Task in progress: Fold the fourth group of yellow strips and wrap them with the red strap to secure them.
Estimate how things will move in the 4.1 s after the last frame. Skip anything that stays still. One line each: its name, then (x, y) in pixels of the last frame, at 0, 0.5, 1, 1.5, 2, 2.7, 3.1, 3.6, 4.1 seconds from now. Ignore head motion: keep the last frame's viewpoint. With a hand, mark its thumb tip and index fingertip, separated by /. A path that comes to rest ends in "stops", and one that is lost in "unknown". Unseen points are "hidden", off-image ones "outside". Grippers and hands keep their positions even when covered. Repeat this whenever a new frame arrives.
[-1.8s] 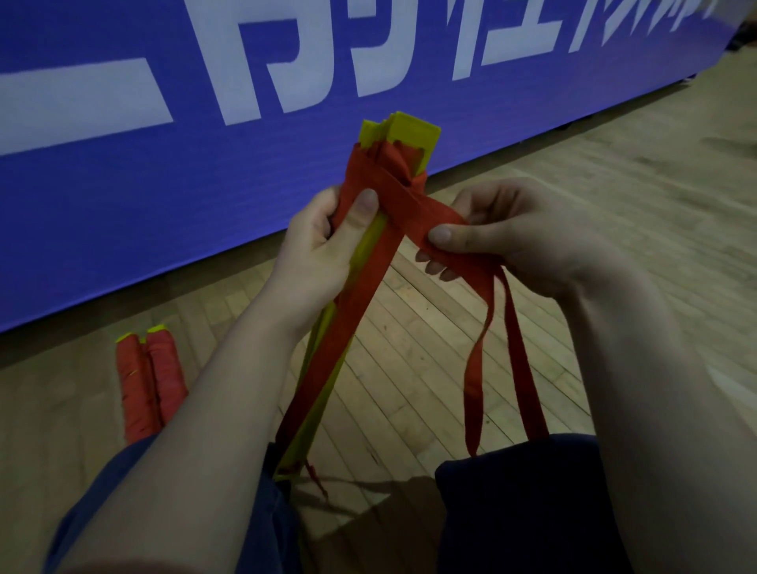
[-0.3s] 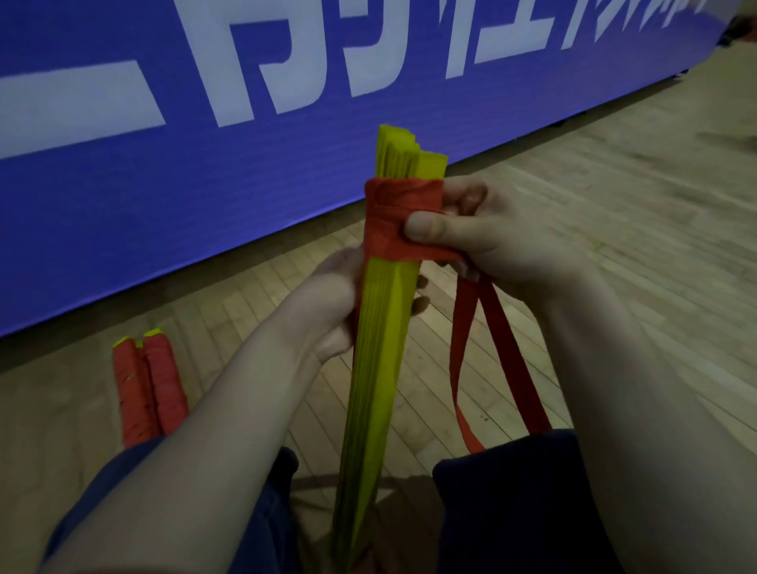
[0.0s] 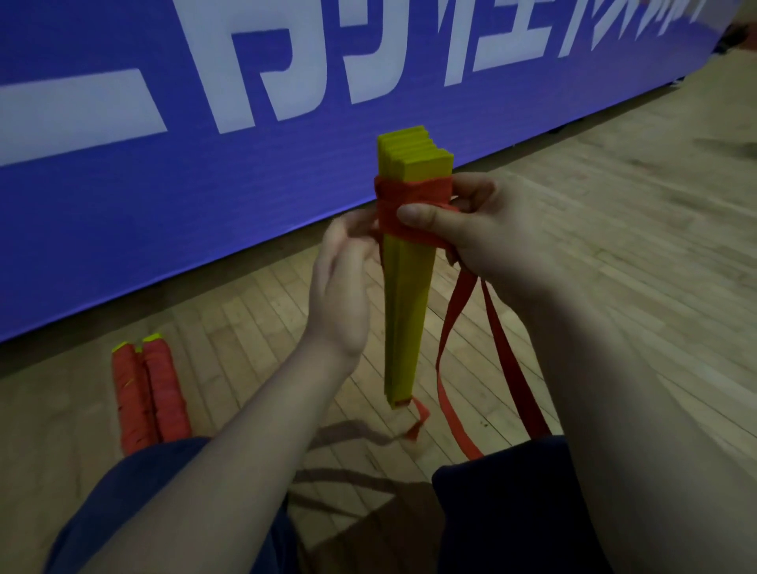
bundle of yellow strips: (408, 272) (376, 338) (380, 353) (391, 324) (372, 330) (356, 314) (352, 323) (339, 321) (342, 321)
red strap: (432, 231) (390, 297) (395, 312) (410, 274) (415, 273) (433, 268) (433, 263) (416, 264) (412, 254)
left hand: (367, 230)/(384, 212) (341, 210)/(376, 230) (370, 247)/(377, 253) (437, 318)/(397, 283) (403, 317)/(401, 297) (375, 312)/(385, 280) (370, 313)/(386, 291) (361, 308)/(374, 289) (357, 305)/(380, 296)
right hand: (400, 209)/(405, 202) (354, 287)/(363, 287) (358, 300)/(375, 299) (377, 256)/(388, 260) (409, 267)/(418, 284) (419, 243)/(428, 293) (421, 230)/(413, 254) (392, 278)/(402, 289) (401, 255)/(405, 261)

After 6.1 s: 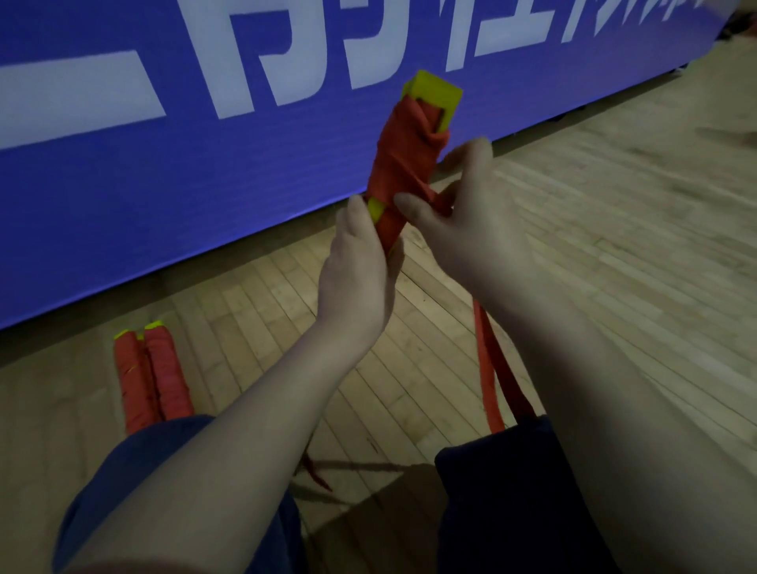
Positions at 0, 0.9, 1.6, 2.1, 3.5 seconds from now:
bundle of yellow strips: (367, 254) (347, 260) (393, 284) (406, 278) (330, 266)
red strap: (423, 201) (435, 200) (460, 208) (453, 201) (420, 205)
left hand: (413, 228)/(368, 192) (391, 220)/(359, 172) (427, 246)/(412, 211) (413, 218)/(424, 206) (337, 145)/(351, 200)
right hand: (400, 192)/(435, 173) (418, 202)/(425, 224) (444, 194)/(437, 188) (440, 187)/(426, 207) (419, 192)/(399, 212)

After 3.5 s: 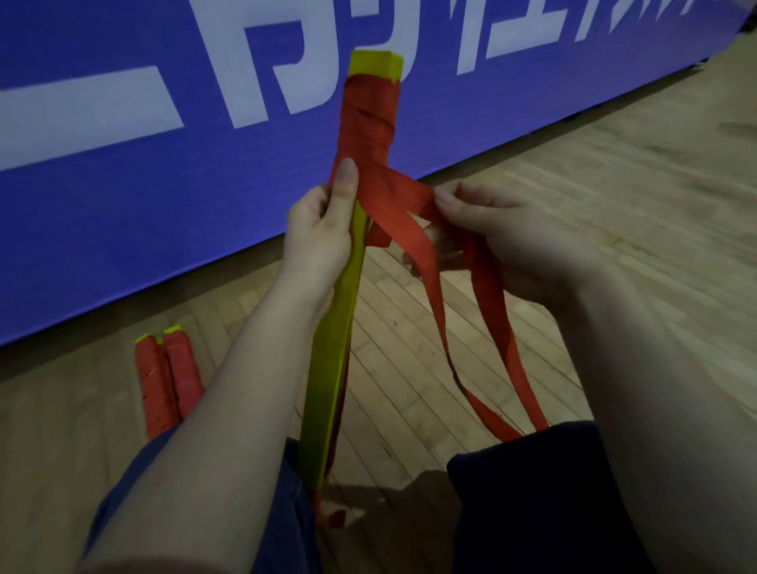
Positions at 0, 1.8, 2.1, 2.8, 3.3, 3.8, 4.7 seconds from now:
bundle of yellow strips: (343, 272) (412, 254) (398, 264) (371, 268) (390, 298) (416, 252) (368, 254)
red strap: (432, 211) (436, 219) (438, 220) (435, 225) (430, 241) (436, 228) (432, 199)
left hand: (350, 153)/(364, 207) (373, 176)/(407, 216) (402, 189)/(412, 212) (379, 171)/(385, 212) (387, 194)/(443, 241) (382, 179)/(431, 198) (370, 171)/(378, 213)
right hand: (431, 198)/(411, 218) (413, 212)/(412, 191) (411, 210)/(410, 190) (420, 207)/(441, 234) (394, 236)/(393, 205) (398, 224)/(410, 193) (438, 180)/(438, 217)

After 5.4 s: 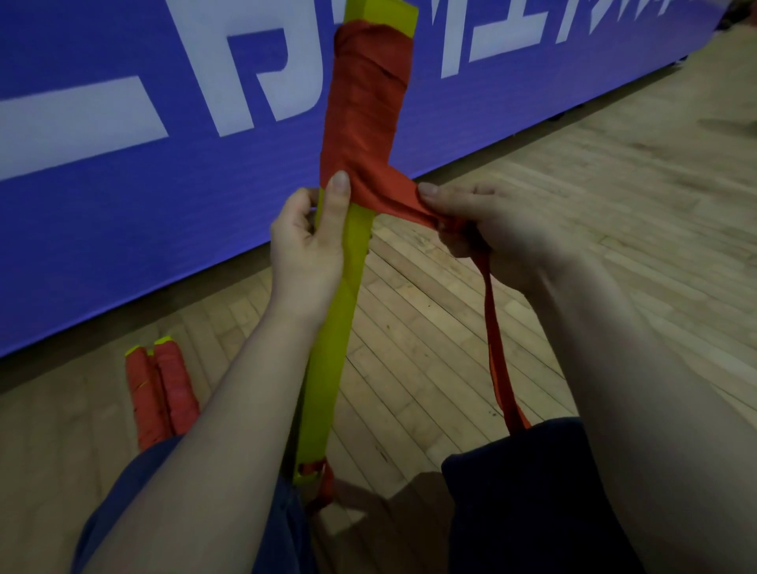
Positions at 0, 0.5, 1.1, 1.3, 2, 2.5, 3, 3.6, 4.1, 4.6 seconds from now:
bundle of yellow strips: (345, 243) (367, 260) (384, 270) (391, 238) (378, 245) (336, 242) (333, 249) (354, 273) (386, 266) (385, 266)
red strap: (416, 204) (416, 211) (420, 231) (423, 217) (421, 204) (420, 217) (403, 231) (421, 204) (441, 202) (437, 218)
left hand: (346, 164)/(346, 210) (351, 181)/(402, 228) (388, 206)/(432, 263) (353, 217)/(410, 234) (414, 236)/(389, 213) (374, 214)/(353, 192) (369, 219)/(339, 200) (382, 223)/(371, 206) (409, 216)/(405, 205) (379, 215)/(409, 223)
right hand: (417, 192)/(447, 221) (411, 200)/(430, 210) (394, 223)/(380, 215) (395, 208)/(386, 192) (401, 205)/(407, 197) (420, 186)/(401, 228) (404, 213)/(401, 266) (422, 174)/(434, 210) (438, 174)/(441, 205) (424, 186)/(392, 208)

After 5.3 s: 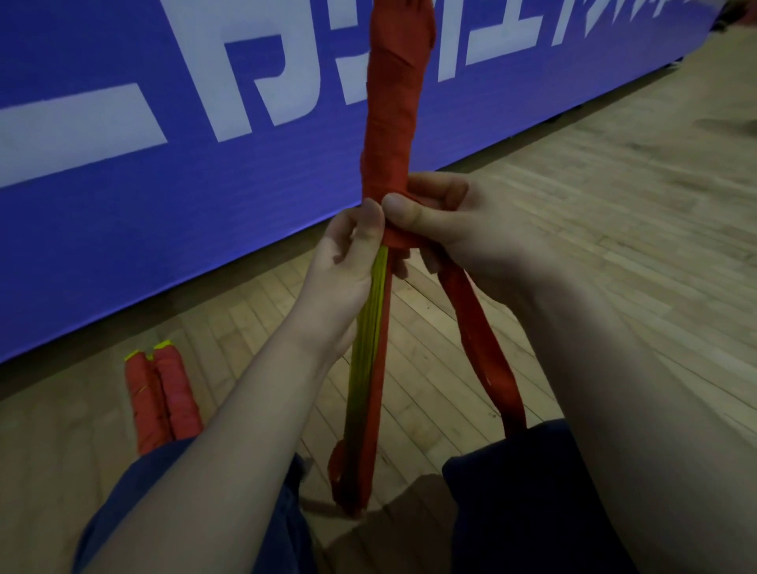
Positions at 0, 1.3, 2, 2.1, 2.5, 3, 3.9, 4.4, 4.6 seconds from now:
bundle of yellow strips: (378, 249) (323, 265) (336, 274) (335, 275) (346, 273) (335, 271) (350, 294) (354, 306) (353, 307)
red strap: (416, 231) (408, 274) (388, 225) (397, 217) (378, 243) (382, 241) (387, 244) (378, 252) (377, 268)
left hand: (373, 197)/(397, 217) (310, 180)/(337, 211) (345, 192)/(354, 212) (346, 193)/(353, 211) (333, 183)/(378, 219) (324, 178)/(367, 225) (313, 187)/(381, 225) (303, 197)/(364, 223) (314, 204)/(357, 220)
right hand: (385, 200)/(373, 204) (471, 350)/(469, 345) (390, 227)/(380, 233) (402, 218)/(398, 235) (369, 231)/(371, 241) (375, 226)/(387, 277) (382, 228)/(383, 242) (371, 248)/(388, 271) (369, 265)/(381, 286)

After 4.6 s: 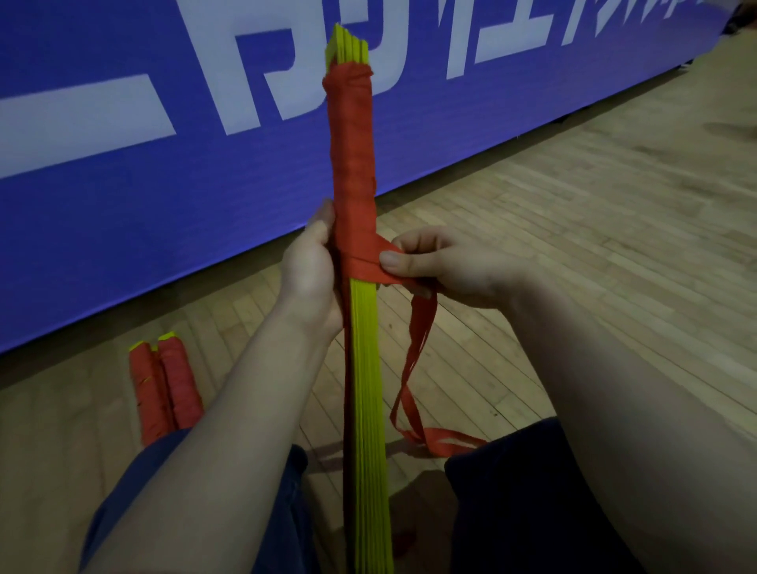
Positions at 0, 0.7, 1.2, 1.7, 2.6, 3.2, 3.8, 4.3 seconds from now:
bundle of yellow strips: (362, 302) (367, 287) (374, 256) (374, 276) (375, 255) (367, 262) (346, 258) (366, 288)
red strap: (388, 263) (384, 251) (391, 240) (402, 264) (406, 255) (415, 252) (402, 248) (399, 254)
left hand: (326, 198)/(369, 215) (334, 172)/(381, 205) (351, 188)/(378, 212) (342, 188)/(389, 221) (393, 205)/(388, 208) (365, 194)/(377, 195) (342, 195)/(350, 196) (342, 197)/(371, 203)
right hand: (380, 260)/(392, 281) (365, 246)/(386, 265) (364, 236)/(391, 246) (386, 260)/(395, 272) (370, 248)/(418, 252) (401, 264)/(415, 265) (400, 243)/(437, 255) (393, 248)/(402, 261)

